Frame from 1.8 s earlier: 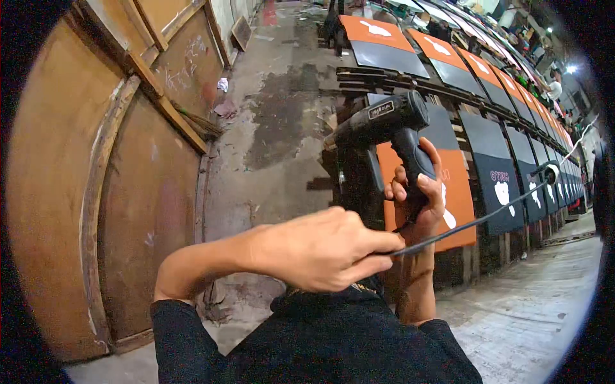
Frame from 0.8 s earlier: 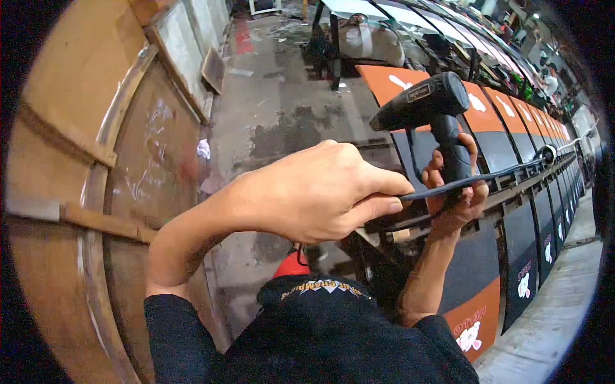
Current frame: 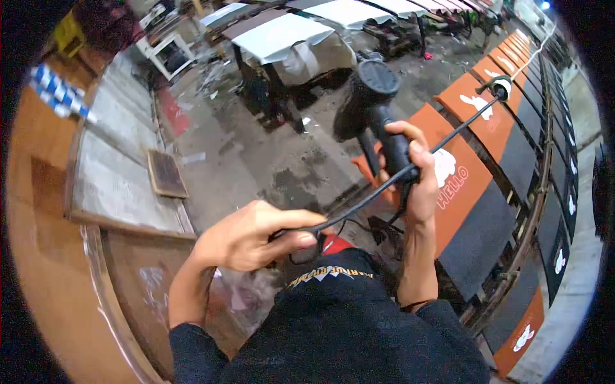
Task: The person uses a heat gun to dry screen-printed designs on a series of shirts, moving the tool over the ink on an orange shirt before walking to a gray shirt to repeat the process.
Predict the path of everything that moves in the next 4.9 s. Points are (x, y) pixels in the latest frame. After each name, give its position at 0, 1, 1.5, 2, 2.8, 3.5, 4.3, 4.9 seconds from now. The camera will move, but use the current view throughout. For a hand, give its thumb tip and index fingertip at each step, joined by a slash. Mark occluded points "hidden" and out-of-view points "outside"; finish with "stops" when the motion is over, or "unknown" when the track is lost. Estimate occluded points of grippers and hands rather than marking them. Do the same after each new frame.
black heat gun: (375, 106) (327, 36) (366, 39) (434, 55) (470, 133) (487, 126) (490, 137) (489, 129)
power cord with white socket: (500, 89) (431, 47) (424, 15) outside (425, 44) (416, 51) (433, 53) (435, 56)
left hand: (309, 242)/(323, 231) (449, 17)/(455, 34) outside outside outside outside (464, 1)/(472, 4) (465, 1)/(474, 6)
right hand: (417, 142)/(390, 126) (306, 49)/(312, 46) (337, 44)/(347, 42) (394, 45)/(409, 38) (431, 110)/(453, 135) (459, 116)/(478, 133) (457, 115)/(476, 138) (462, 104)/(471, 133)

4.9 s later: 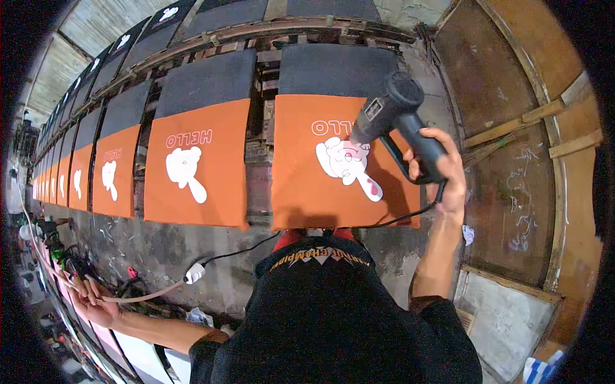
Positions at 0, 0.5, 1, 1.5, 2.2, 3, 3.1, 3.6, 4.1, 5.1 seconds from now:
black heat gun: (394, 108) (482, 148) (494, 153) (398, 117) (346, 103) (388, 119) (401, 117) (384, 111) (335, 108) (406, 115)
left hand: (71, 292)/(63, 271) (72, 292)/(63, 271) (74, 284)/(70, 268) (74, 289)/(64, 270) (74, 288)/(67, 272) (75, 288)/(66, 266) stops
right hand: (445, 158)/(421, 130) (494, 203)/(503, 166) (493, 178)/(495, 178) (407, 146)/(424, 150) (356, 130)/(370, 128) (399, 142)/(409, 138) (409, 141)/(421, 137) (393, 135)/(408, 134) (350, 136)/(360, 111) (418, 146)/(419, 112)

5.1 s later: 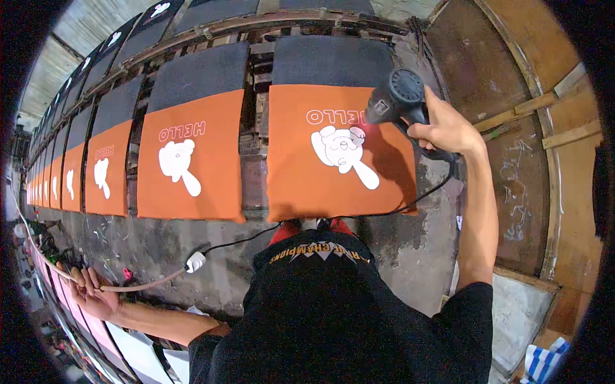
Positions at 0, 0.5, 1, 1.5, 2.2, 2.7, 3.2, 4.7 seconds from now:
black heat gun: (400, 100) (330, 98) (368, 100) (399, 115) (325, 103) (365, 121) (405, 118) (384, 118)
power cord with white socket: (195, 261) (193, 265) (192, 266) (196, 261) (193, 265) (194, 264) (196, 263) (105, 285)
right hand: (412, 130)/(412, 98) (354, 126)/(349, 94) (388, 129)/(388, 105) (415, 145)/(410, 111) (351, 138)/(346, 102) (387, 152)/(384, 118) (423, 149)/(418, 105) (405, 151)/(397, 108)

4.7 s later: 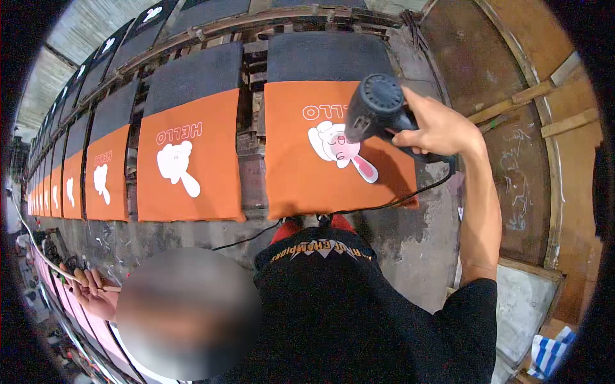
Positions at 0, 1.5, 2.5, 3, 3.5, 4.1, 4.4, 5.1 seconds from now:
black heat gun: (377, 108) (369, 135) (354, 134) (331, 112) (374, 135) (381, 130) (347, 129) (363, 133)
power cord with white socket: (108, 288) (107, 285) (197, 260) stops
right hand: (400, 140)/(390, 98) (393, 164)/(383, 119) (383, 165)/(365, 115) (357, 143)/(343, 93) (401, 170)/(388, 129) (406, 160)/(396, 118) (379, 155)/(362, 108) (390, 160)/(376, 114)

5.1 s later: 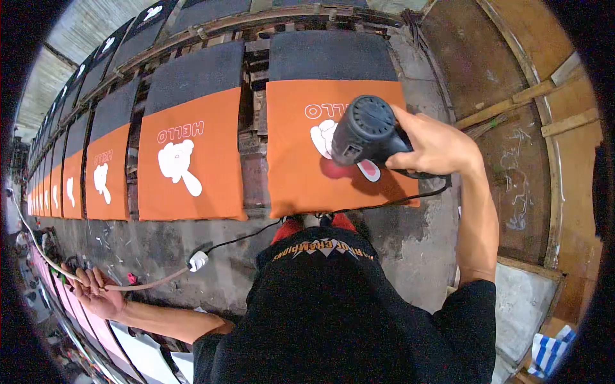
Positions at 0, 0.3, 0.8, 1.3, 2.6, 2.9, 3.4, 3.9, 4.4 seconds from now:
black heat gun: (367, 132) (391, 135) (376, 123) (402, 132) (446, 179) (429, 157) (415, 153) (453, 183) (424, 169)
power cord with white socket: (198, 260) (199, 259) (200, 259) (198, 258) (199, 249) stops
left hand: (75, 282)/(64, 261) (75, 281)/(64, 259) (75, 279)/(64, 257) (75, 276)/(64, 256) (70, 259)/(62, 237) (68, 259)/(61, 240) (67, 261)/(60, 240) stops
right hand: (394, 159)/(380, 113) (416, 166)/(403, 123) (398, 153)/(390, 107) (413, 162)/(418, 129) (442, 216)/(457, 182) (431, 194)/(444, 161) (423, 190)/(433, 152) (450, 224)/(467, 190) (436, 206)/(444, 168)

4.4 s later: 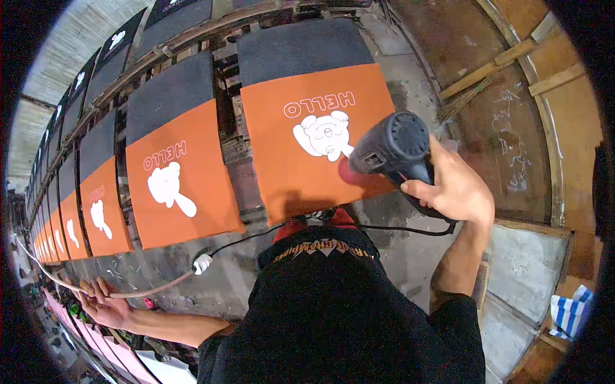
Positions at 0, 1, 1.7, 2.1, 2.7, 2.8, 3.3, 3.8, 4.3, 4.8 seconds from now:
black heat gun: (396, 149) (407, 147) (393, 132) (372, 91) (327, 81) (321, 75) (326, 91) (355, 122) (298, 102) (292, 86)
left hand: (81, 293)/(69, 275) (79, 294)/(68, 273) (78, 291)/(68, 274) (81, 298)/(71, 283) (83, 303)/(72, 286) (83, 302)/(73, 287) (83, 305)/(73, 287) (83, 302)/(72, 285) (86, 306)/(75, 289) (87, 308)/(76, 291)
right hand: (414, 183)/(417, 143) (423, 179)/(425, 134) (415, 167)/(413, 131) (388, 121)/(396, 100) (343, 100)/(353, 81) (334, 99)/(348, 79) (345, 118)/(351, 90) (379, 153)/(375, 110) (321, 127)/(327, 96) (311, 113)/(318, 82)

